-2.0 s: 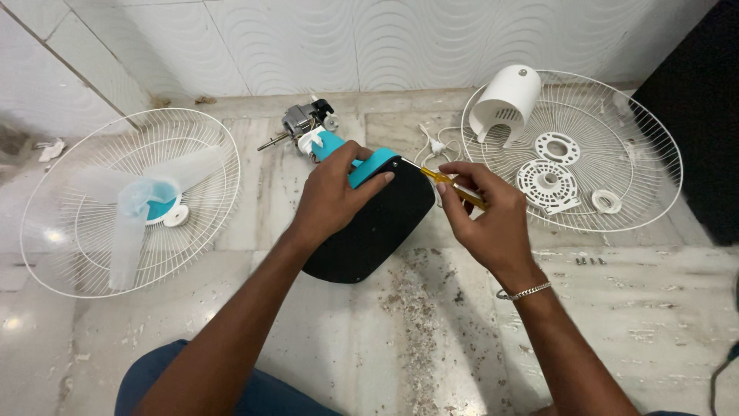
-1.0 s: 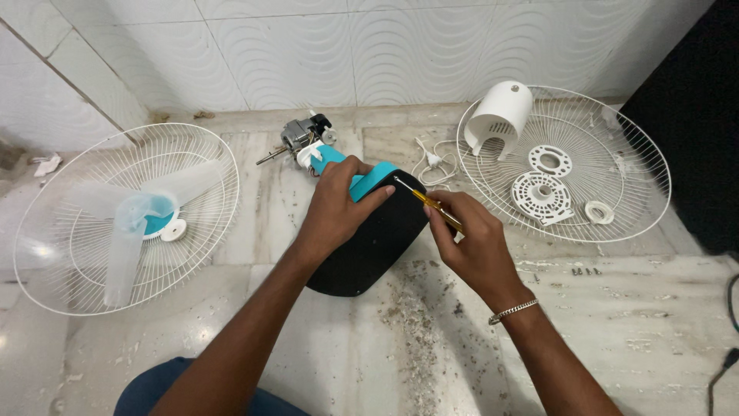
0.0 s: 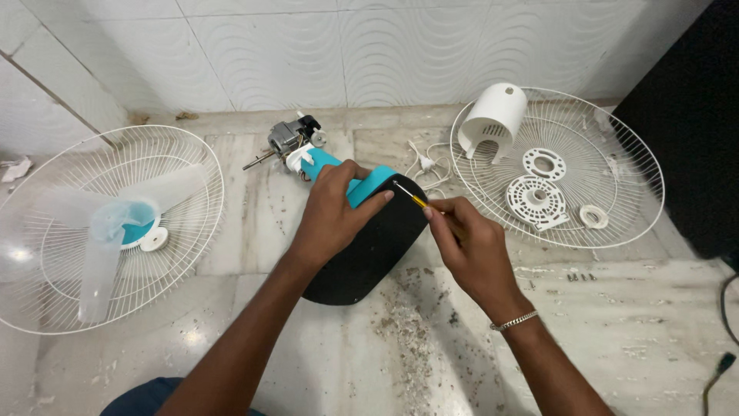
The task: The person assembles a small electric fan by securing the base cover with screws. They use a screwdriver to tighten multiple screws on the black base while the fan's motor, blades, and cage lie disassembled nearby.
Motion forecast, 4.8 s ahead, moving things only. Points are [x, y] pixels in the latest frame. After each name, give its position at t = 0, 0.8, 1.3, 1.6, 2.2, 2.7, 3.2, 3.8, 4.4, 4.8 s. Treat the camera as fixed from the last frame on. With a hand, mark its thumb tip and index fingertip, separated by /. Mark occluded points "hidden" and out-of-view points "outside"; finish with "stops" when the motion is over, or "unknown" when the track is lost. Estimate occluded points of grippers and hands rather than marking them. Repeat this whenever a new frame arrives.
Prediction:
yellow-handled screwdriver: [426, 208] [430, 207] [430, 211] [427, 212] [439, 198] [432, 212] [431, 212] [431, 211] [422, 212] [441, 204]
right hand: [428, 213]/[429, 209] [435, 211]/[442, 209] [423, 223]/[434, 203] [427, 213]/[425, 223] [449, 200]/[441, 204] [424, 216]/[431, 203] [423, 219]/[429, 204] [425, 221]/[432, 205] [430, 208]/[430, 224] [441, 202]/[435, 196]

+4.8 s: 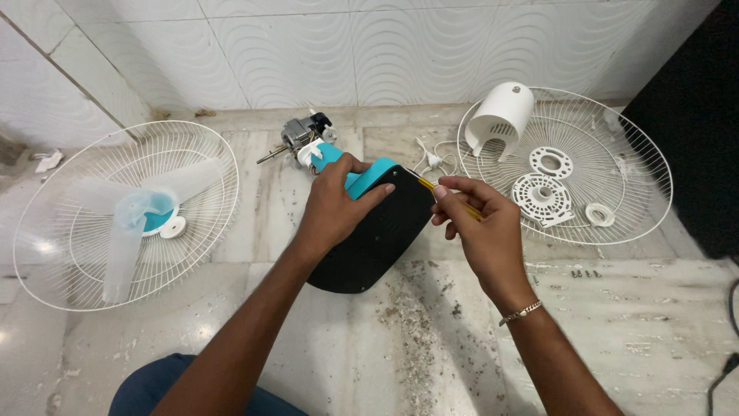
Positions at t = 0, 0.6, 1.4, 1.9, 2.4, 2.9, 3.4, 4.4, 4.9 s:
yellow-handled screwdriver: [442, 193] [434, 198] [428, 196] [423, 203] [449, 180] [433, 194] [433, 196] [424, 202] [449, 181]
right hand: [442, 190]/[437, 185] [430, 202]/[430, 193] [423, 208]/[428, 192] [436, 197]/[413, 206] [454, 181]/[446, 185] [429, 203]/[432, 188] [428, 203]/[431, 189] [431, 193]/[417, 208] [447, 188]/[446, 186]

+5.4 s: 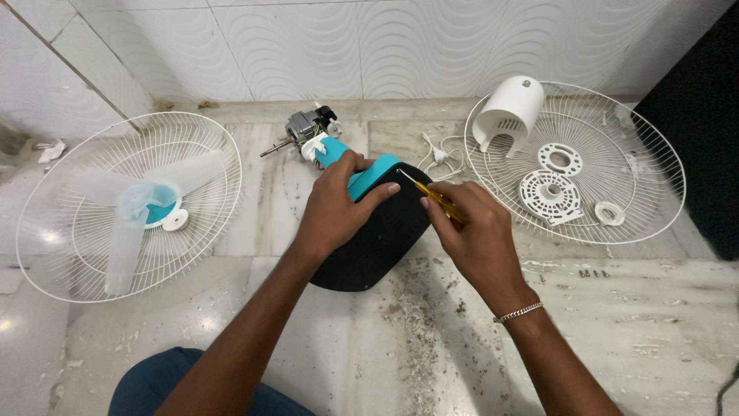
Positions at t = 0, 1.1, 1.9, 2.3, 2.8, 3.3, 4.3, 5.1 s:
yellow-handled screwdriver: [433, 196] [432, 195] [426, 199] [453, 183] [442, 198] [431, 199] [421, 198] [421, 194]
left hand: [396, 188]/[367, 173] [396, 191]/[368, 174] [394, 186]/[373, 173] [401, 186]/[376, 144] [392, 177]/[382, 155] [384, 178]/[376, 155] stops
right hand: [426, 203]/[431, 188] [428, 205]/[433, 189] [437, 192]/[419, 205] [456, 186]/[448, 195] [434, 204]/[440, 191] [425, 206]/[427, 193] stops

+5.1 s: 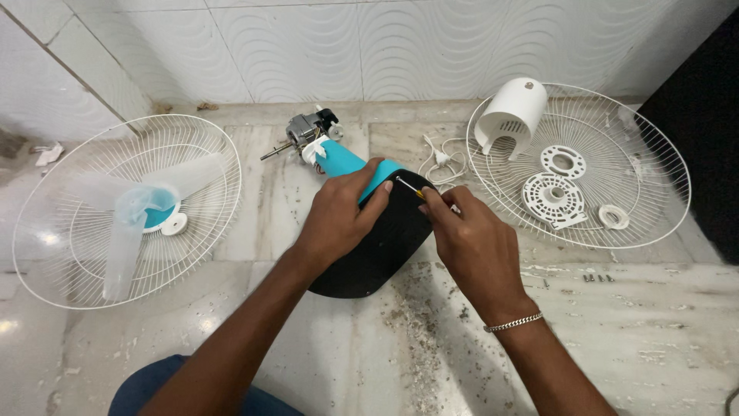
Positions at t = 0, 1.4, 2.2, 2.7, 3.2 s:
teal fan body with black base and motor: [361, 216] [362, 215] [371, 203] [367, 201] [381, 202]
yellow-handled screwdriver: [425, 198] [444, 197] [511, 191] [521, 191] [507, 241]
left hand: [390, 185]/[380, 159] [390, 185]/[378, 158] [349, 207]/[340, 189] [325, 210]/[326, 195] [394, 173]/[361, 116]
right hand: [426, 213]/[427, 193] [460, 187]/[434, 196] [521, 175]/[501, 184] [522, 179]/[509, 189] [505, 254]/[508, 240]

